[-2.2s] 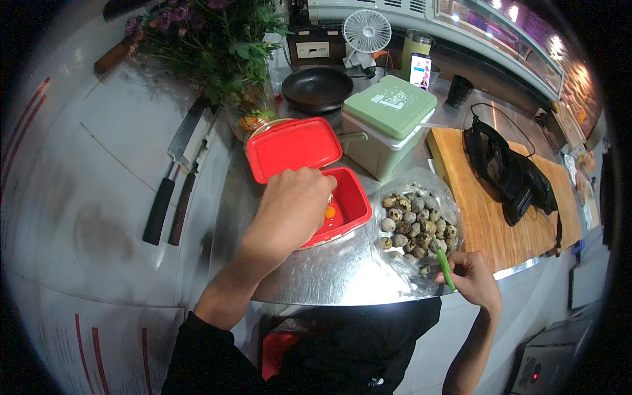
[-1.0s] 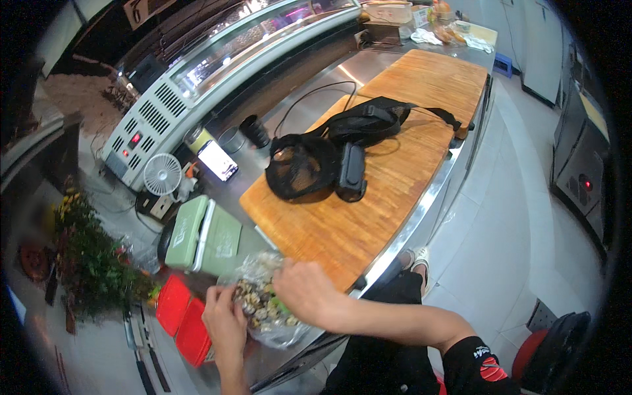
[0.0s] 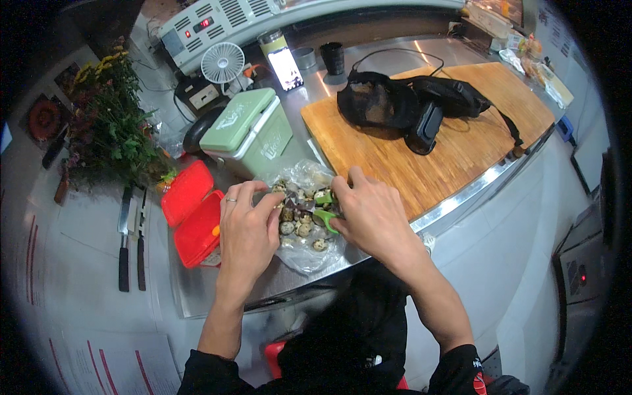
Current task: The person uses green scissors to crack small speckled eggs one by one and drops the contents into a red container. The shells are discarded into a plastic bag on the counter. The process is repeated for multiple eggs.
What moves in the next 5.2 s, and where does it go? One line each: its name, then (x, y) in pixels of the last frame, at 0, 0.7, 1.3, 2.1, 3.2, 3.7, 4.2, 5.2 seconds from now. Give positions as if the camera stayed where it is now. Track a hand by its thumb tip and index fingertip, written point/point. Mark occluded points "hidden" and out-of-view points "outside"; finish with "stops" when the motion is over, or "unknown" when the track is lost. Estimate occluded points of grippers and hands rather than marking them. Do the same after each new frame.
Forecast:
green-handled scissors: (320, 210) (321, 197) (325, 205) (327, 205) (328, 203) (342, 182) (349, 176) (324, 233)
left hand: (274, 213)/(277, 195) (292, 64)/(278, 66) (280, 61)/(272, 52) (279, 73)/(261, 68) (275, 45)/(262, 48) (276, 227)/(270, 220) (294, 232)/(286, 222) (286, 228)/(277, 207)
right hand: (336, 218)/(344, 191) (334, 210)/(347, 195) (341, 217)/(355, 205) (342, 217)/(354, 204) (343, 214)/(354, 204) (347, 199)/(361, 194) (353, 189)/(364, 188) (320, 265)/(353, 235)

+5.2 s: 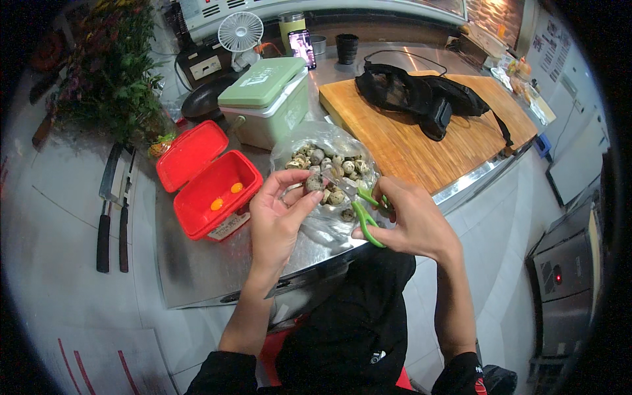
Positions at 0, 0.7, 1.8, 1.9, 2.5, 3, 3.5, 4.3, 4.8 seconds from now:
green-handled scissors: (357, 200) (341, 214) (349, 207) (349, 205) (358, 186) (360, 178) (369, 182) (388, 178) (372, 182)
small speckled egg: (314, 184) (311, 189) (311, 189) (311, 188) (304, 185) (224, 172) (243, 192) (204, 144) hidden
left hand: (318, 194)/(307, 171) (311, 202)/(301, 185) (313, 203)/(299, 186) (313, 202)/(297, 183) (309, 196)/(298, 171) (228, 178)/(224, 165) (240, 196)/(239, 184) (205, 153)/(202, 135) (311, 187)/(310, 173)
right hand: (354, 233)/(382, 204) (341, 256)/(369, 201) (361, 233)/(385, 215) (363, 232)/(388, 216) (362, 204)/(388, 195) (361, 199)/(392, 193) (367, 203)/(396, 195) (383, 207)/(407, 194) (370, 205)/(397, 197)

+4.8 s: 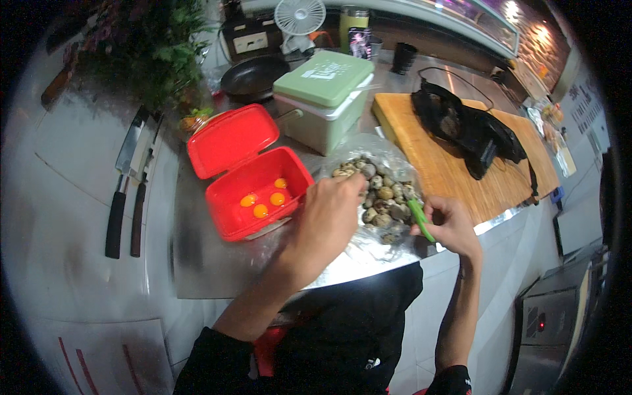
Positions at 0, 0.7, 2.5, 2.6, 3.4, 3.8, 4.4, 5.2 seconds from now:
green-handled scissors: (413, 207) (411, 205) (409, 208) (409, 205) (388, 225) (384, 229) (389, 227) (395, 205)
left hand: (355, 201)/(358, 186) (353, 210)/(356, 198) (363, 206)/(368, 185) (363, 206)/(369, 185) (362, 209)/(358, 189) stops
right hand: (406, 229)/(432, 227) (404, 225)/(429, 225) (404, 227)/(426, 228) (404, 226)/(426, 227) (387, 261)/(417, 220) (380, 268)/(412, 222) (390, 260)/(415, 235) (398, 229)/(417, 217)

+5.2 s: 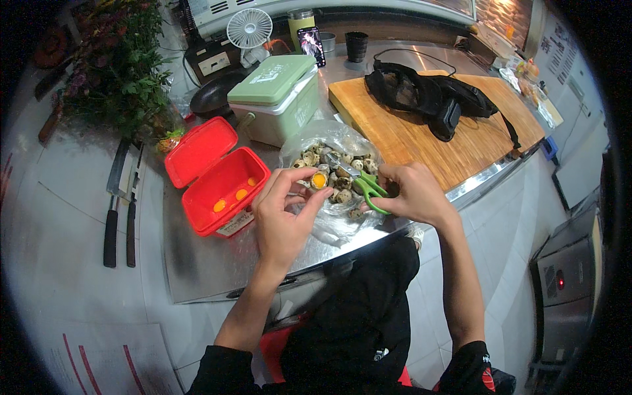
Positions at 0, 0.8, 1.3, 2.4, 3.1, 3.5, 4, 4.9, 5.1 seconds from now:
green-handled scissors: (360, 182) (369, 181) (373, 182) (371, 181) (384, 181) (370, 182) (365, 179) (360, 187) (356, 195)
small speckled egg: (319, 181) (242, 168) (242, 186) hidden (213, 160) hidden hidden hidden hidden
left hand: (325, 192)/(314, 171) (246, 182)/(236, 161) (240, 195)/(237, 181) (231, 198)/(233, 188) (217, 170)/(209, 158) (322, 177)/(314, 171) (308, 187)/(315, 173) (325, 179)/(320, 153) (328, 186)/(319, 165)
right hand: (368, 204)/(388, 190) (367, 204)/(395, 193) (371, 205)/(400, 192) (372, 207)/(399, 197) (378, 206)/(404, 197) (369, 205)/(396, 197) (366, 203)/(393, 197) (364, 216)/(391, 200) (361, 227)/(386, 194)

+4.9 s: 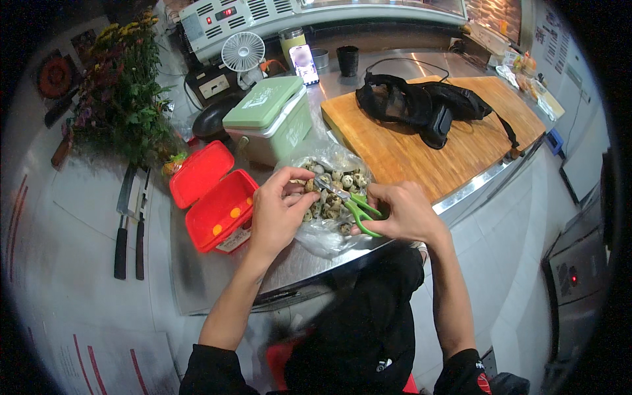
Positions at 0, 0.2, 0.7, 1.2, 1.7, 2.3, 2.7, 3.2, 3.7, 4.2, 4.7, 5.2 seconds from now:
green-handled scissors: (351, 201) (347, 210) (340, 213) (340, 213) (340, 211) (357, 201) (359, 200) (365, 200) (368, 202) (373, 204) (377, 205) (368, 199)
small speckled egg: (312, 186) (319, 193) (318, 195) (317, 193) (312, 192) (311, 193) (290, 193) (221, 186) (244, 205) (257, 199) (273, 193) (292, 185)
left hand: (316, 196)/(310, 171) (320, 202)/(311, 183) (315, 204)/(306, 187) (314, 201)/(304, 185) (314, 202)/(302, 186) (318, 204)/(303, 186) (298, 206)/(286, 185) (227, 194)/(222, 181) (244, 211)/(239, 200) (246, 216)/(246, 201) (236, 206)/(235, 197) (292, 192)/(286, 178)
right hand: (356, 230)/(383, 212) (353, 240)/(377, 207) (345, 248)/(366, 198) (342, 247)/(368, 201) (346, 245)/(372, 208) (360, 226)/(387, 209) (364, 219)/(386, 207) (369, 221)/(392, 209) (371, 223)/(396, 211) (376, 226)/(400, 213) (376, 227)/(401, 214) (368, 222)/(395, 214)

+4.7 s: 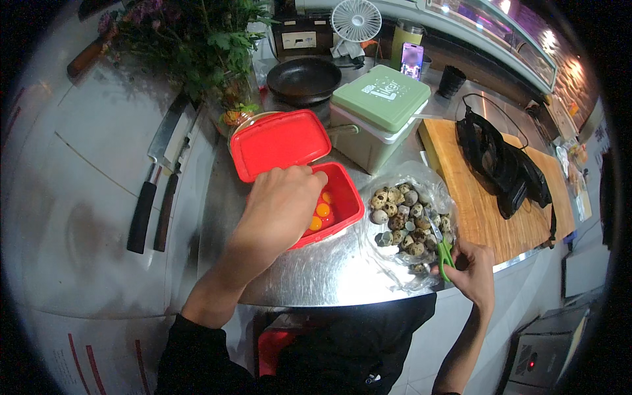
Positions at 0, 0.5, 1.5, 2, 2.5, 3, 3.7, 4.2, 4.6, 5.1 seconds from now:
green-handled scissors: (442, 248) (438, 241) (433, 240) (431, 241) (430, 240) (419, 257) (417, 258) (430, 257) (432, 245) (432, 249)
small speckled egg: (363, 202) (391, 206) hidden hidden hidden hidden hidden hidden hidden hidden
small speckled egg: hidden hidden hidden hidden (396, 239) (398, 231) (399, 231) (398, 236) (400, 239) (317, 164)
left hand: (309, 197)/(310, 185) (389, 215)/(387, 195) (395, 256)/(394, 246) (402, 260)/(392, 248) (396, 249)/(399, 228) (395, 241)/(391, 220) (395, 243)/(392, 221) (399, 248)/(395, 224) (400, 250)/(398, 226) (322, 179)/(314, 155)
right hand: (433, 268)/(459, 265) (431, 263)/(455, 264) (429, 261)/(452, 261) (428, 262)/(449, 261) (428, 263)/(448, 261) (414, 288)/(443, 253) (413, 291)/(439, 256) (426, 284)/(450, 274) (432, 270)/(451, 262) (428, 272)/(451, 265)

